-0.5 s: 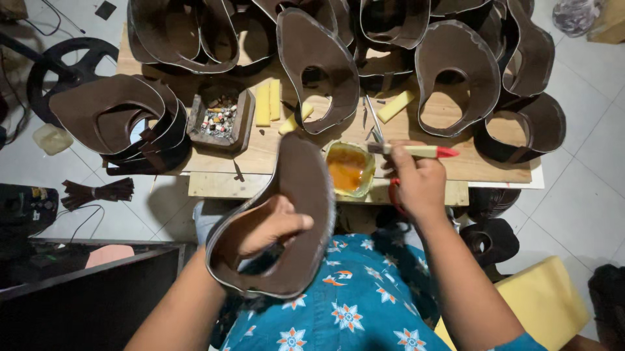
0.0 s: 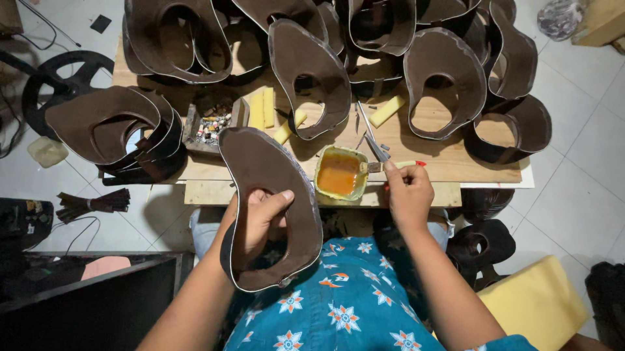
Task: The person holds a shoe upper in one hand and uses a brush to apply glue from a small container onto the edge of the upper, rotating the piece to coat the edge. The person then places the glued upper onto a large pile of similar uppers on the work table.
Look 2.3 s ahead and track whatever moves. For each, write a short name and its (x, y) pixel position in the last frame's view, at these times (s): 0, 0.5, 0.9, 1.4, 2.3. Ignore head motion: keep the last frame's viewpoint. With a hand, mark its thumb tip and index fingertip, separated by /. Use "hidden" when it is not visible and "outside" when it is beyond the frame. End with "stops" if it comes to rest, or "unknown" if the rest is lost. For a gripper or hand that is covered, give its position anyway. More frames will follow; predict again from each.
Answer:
black shoe upper with brown lining: (271, 209) (263, 201) (288, 179) (440, 62) outside
left hand: (290, 195)/(292, 197) (278, 182)/(283, 174) (292, 161)/(305, 177) (292, 177)/(288, 172) (273, 195)/(269, 189)
right hand: (389, 165)/(395, 177) (399, 172)/(401, 157) (321, 270)/(350, 169) (462, 130)/(402, 123) (479, 86)/(413, 74)

